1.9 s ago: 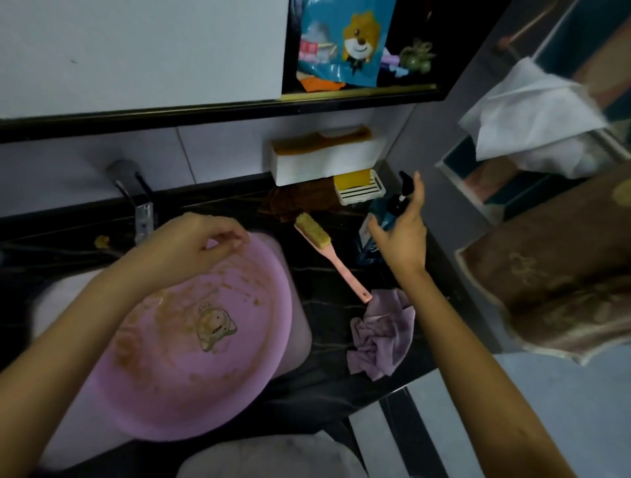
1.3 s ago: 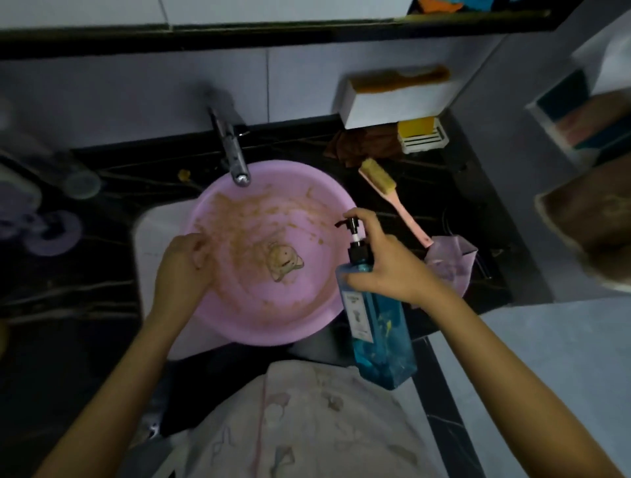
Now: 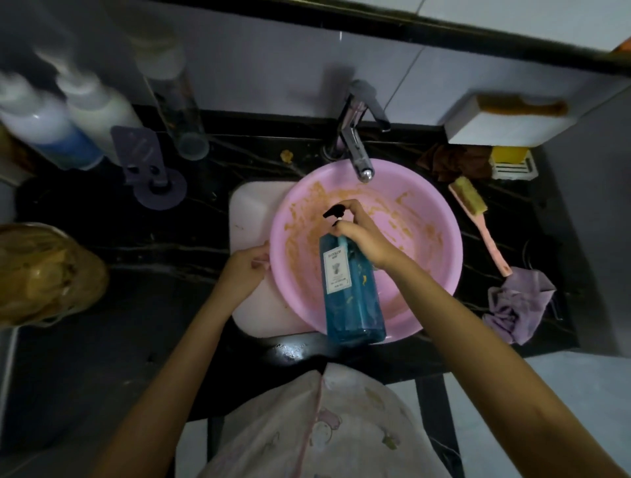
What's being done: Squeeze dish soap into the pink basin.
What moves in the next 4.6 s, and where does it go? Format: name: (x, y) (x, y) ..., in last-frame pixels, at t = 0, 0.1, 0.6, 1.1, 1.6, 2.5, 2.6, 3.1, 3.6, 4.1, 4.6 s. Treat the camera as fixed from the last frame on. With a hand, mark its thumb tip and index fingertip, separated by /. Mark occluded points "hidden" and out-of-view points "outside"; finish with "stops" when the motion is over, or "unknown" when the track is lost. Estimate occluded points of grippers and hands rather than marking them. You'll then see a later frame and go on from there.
pink plastic basin: (380, 237) (382, 238) (378, 235) (364, 235) (357, 249) (363, 249) (363, 251) (363, 253) (382, 258) (386, 260) (371, 258)
blue soap pump bottle: (350, 284) (347, 271) (345, 275) (379, 330) (429, 280) (524, 290) (506, 328) (482, 377) (461, 384) (460, 393) (477, 382)
left hand: (261, 265)/(272, 243) (259, 265)/(272, 244) (253, 269)/(273, 249) (257, 267)/(273, 247) (294, 276)/(287, 249) (343, 350)/(343, 314) (334, 349)/(333, 314) (334, 331)/(336, 320) (350, 308)/(360, 311) (354, 309)/(361, 310) (352, 336)/(344, 323)
right hand: (331, 231)/(330, 216) (330, 219)/(329, 205) (325, 222)/(322, 212) (344, 284)/(336, 244) (463, 251)/(519, 201) (577, 267)/outside (531, 284)/(569, 223) (458, 334)/(463, 291) (445, 340)/(454, 301) (441, 349)/(455, 315) (477, 343)/(507, 299)

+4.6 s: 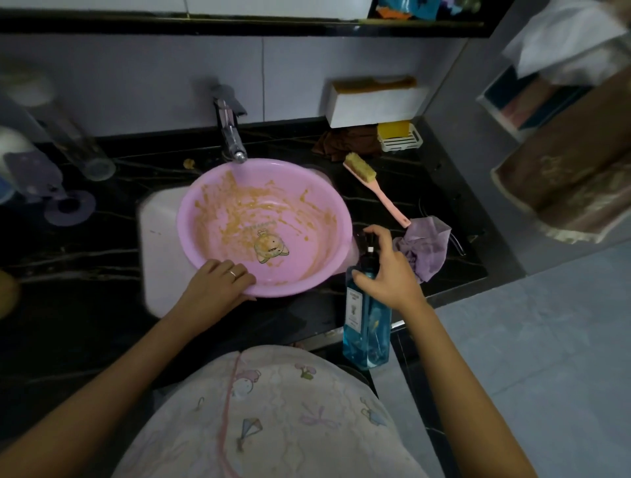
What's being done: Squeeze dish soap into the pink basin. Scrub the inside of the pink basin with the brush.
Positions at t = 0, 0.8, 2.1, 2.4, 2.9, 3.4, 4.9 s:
pink plastic basin: (265, 228) (271, 178) (254, 190) (266, 177) (308, 176) (277, 218) (252, 227)
blue soap pump bottle: (367, 310) (363, 258) (378, 247) (423, 167) (426, 149) (427, 161) (427, 161)
left hand: (248, 293)/(244, 286) (184, 168)/(190, 191) (167, 192)/(183, 213) (194, 183)/(207, 189) (275, 206)/(264, 191) (275, 264)/(271, 262) (222, 258)/(171, 226)
right hand: (351, 271)/(365, 227) (349, 202)/(362, 150) (365, 204)/(378, 152) (439, 139)/(500, 113) (410, 139)/(468, 116) (347, 199)/(362, 199) (375, 210)/(383, 184)

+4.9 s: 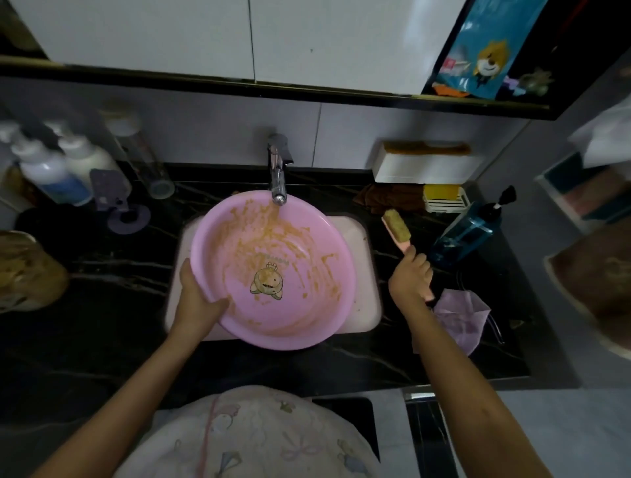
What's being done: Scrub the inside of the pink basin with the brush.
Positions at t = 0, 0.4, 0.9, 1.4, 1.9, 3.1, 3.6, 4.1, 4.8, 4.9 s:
pink plastic basin: (273, 270) (277, 270) (276, 269) (263, 260) (266, 257) (260, 255) (253, 255) (253, 253) (254, 255) (256, 258)
pink long-handled scrub brush: (406, 249) (379, 258) (341, 262) (308, 237) (311, 219) (297, 216) (298, 256) (293, 277) (294, 277) (305, 262)
left hand: (236, 298)/(201, 255) (222, 271)/(209, 224) (228, 289)/(200, 263) (201, 249)/(179, 203) (206, 238)/(186, 191) (199, 237)/(181, 188) (189, 237)/(171, 188) (189, 239)/(171, 193) (193, 239)/(177, 194) (194, 242)/(179, 196)
right hand: (405, 272)/(417, 247) (374, 277)/(381, 270) (344, 279)/(355, 275) (326, 259)/(312, 237) (315, 236)/(320, 236) (301, 227)/(314, 232) (308, 265)/(314, 261) (307, 288)/(313, 294) (307, 290)/(318, 298) (311, 267)/(323, 271)

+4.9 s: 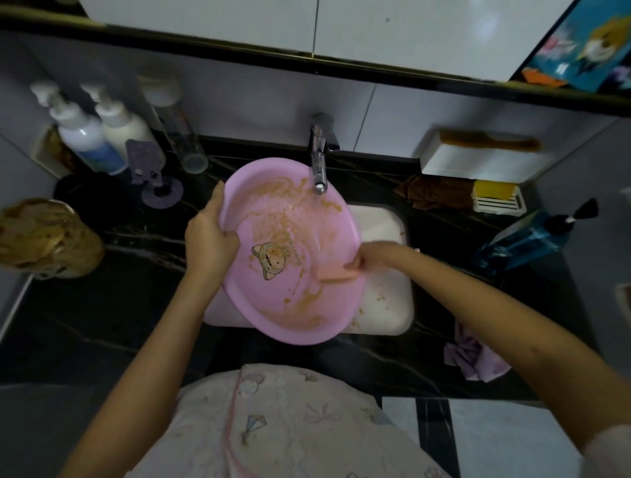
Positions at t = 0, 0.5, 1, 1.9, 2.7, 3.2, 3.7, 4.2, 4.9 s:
pink plastic basin: (292, 251) (290, 253) (284, 251) (288, 258) (287, 255) (287, 254) (285, 247) (279, 245) (279, 253)
pink long-handled scrub brush: (350, 270) (338, 229) (326, 198) (338, 222) (341, 261) (349, 249) (313, 314) (319, 303) (308, 257)
left hand: (230, 230)/(217, 179) (232, 218)/(229, 168) (228, 212)/(230, 158) (231, 217)/(233, 165) (226, 218)/(225, 168) (223, 224)/(222, 172) (221, 220)/(215, 170) (214, 222)/(210, 174) (217, 235)/(215, 190)
right hand: (344, 262)/(355, 266) (334, 225)/(344, 224) (334, 204)/(324, 198) (339, 224)/(344, 221) (339, 259)/(347, 264) (353, 253)/(351, 241) (324, 308)/(310, 305) (330, 303)/(326, 300) (297, 270)/(302, 262)

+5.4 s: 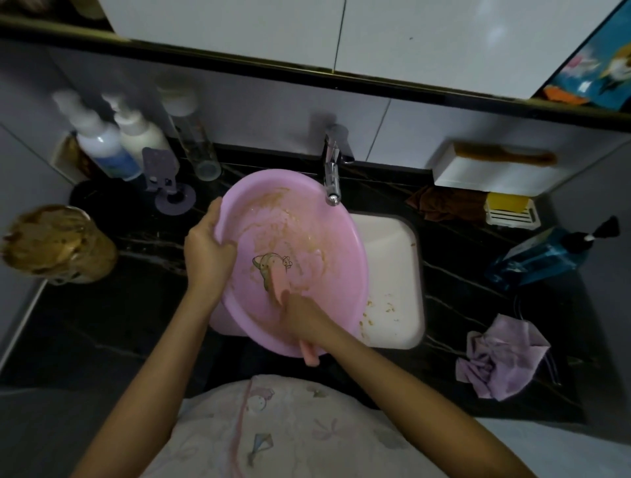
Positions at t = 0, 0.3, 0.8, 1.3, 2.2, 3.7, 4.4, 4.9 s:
pink long-handled scrub brush: (285, 298) (316, 245) (307, 332) (333, 326) (347, 313) (282, 317) (286, 316) (316, 226)
right hand: (284, 315)/(288, 306) (323, 259)/(317, 235) (327, 328)/(309, 322) (343, 331)/(333, 330) (355, 316)/(342, 310) (294, 320)/(293, 312) (279, 326)/(290, 330) (324, 234)/(315, 222)

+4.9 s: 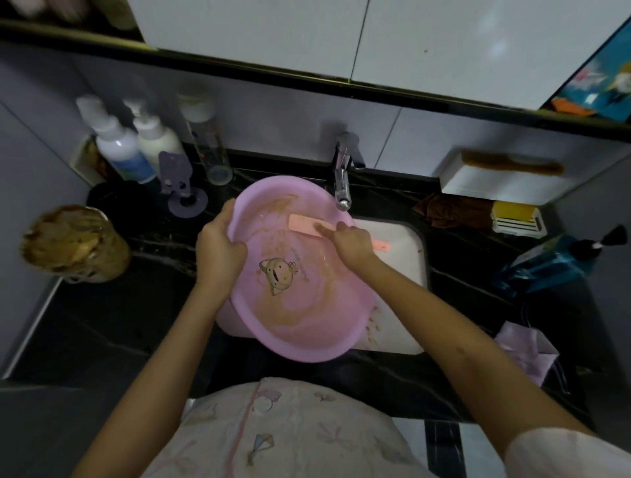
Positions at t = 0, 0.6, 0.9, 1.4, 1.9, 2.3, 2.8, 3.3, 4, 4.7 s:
pink long-handled scrub brush: (325, 231) (350, 289) (354, 245) (363, 304) (316, 337) (340, 239) (354, 285) (352, 268) (323, 216) (325, 211)
left hand: (235, 244)/(232, 197) (238, 236)/(244, 190) (237, 234)/(246, 190) (238, 237)/(248, 192) (240, 240)/(239, 192) (240, 239)/(237, 192) (240, 240)/(249, 194) (238, 235)/(251, 195) (240, 238)/(245, 192) (240, 233)/(246, 188)
right hand: (332, 239)/(324, 227) (345, 280)/(360, 284) (351, 248)/(360, 246) (368, 297)/(377, 295) (338, 340)/(308, 330) (347, 250)/(337, 230) (353, 280)/(358, 279) (344, 262)/(362, 262) (335, 224)/(317, 207) (339, 224)/(322, 202)

